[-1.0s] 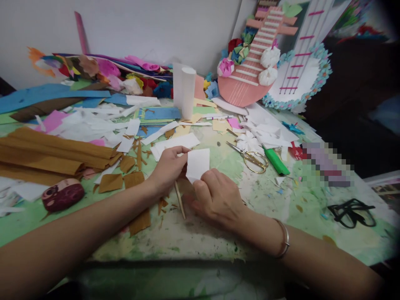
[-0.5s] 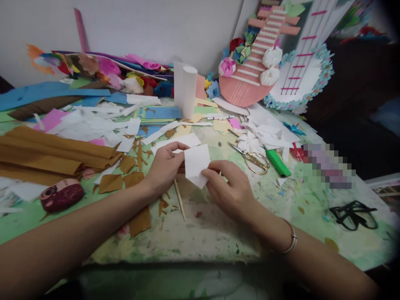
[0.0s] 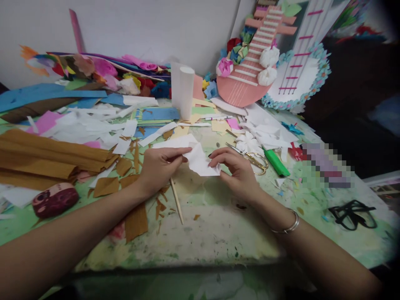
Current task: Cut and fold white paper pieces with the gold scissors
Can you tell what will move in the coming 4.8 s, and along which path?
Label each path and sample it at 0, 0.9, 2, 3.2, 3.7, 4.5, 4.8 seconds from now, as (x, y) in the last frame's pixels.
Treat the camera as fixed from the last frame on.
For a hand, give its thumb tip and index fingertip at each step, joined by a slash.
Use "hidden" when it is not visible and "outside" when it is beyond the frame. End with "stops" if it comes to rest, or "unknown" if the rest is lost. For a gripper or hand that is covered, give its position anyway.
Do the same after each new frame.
left hand: (182, 156)/(191, 150) (181, 169)/(181, 171) (182, 170)/(187, 174) (181, 172)/(184, 175) (182, 172)/(183, 176) stops
right hand: (216, 169)/(212, 167) (220, 167)/(217, 168) (222, 169)/(216, 173) stops

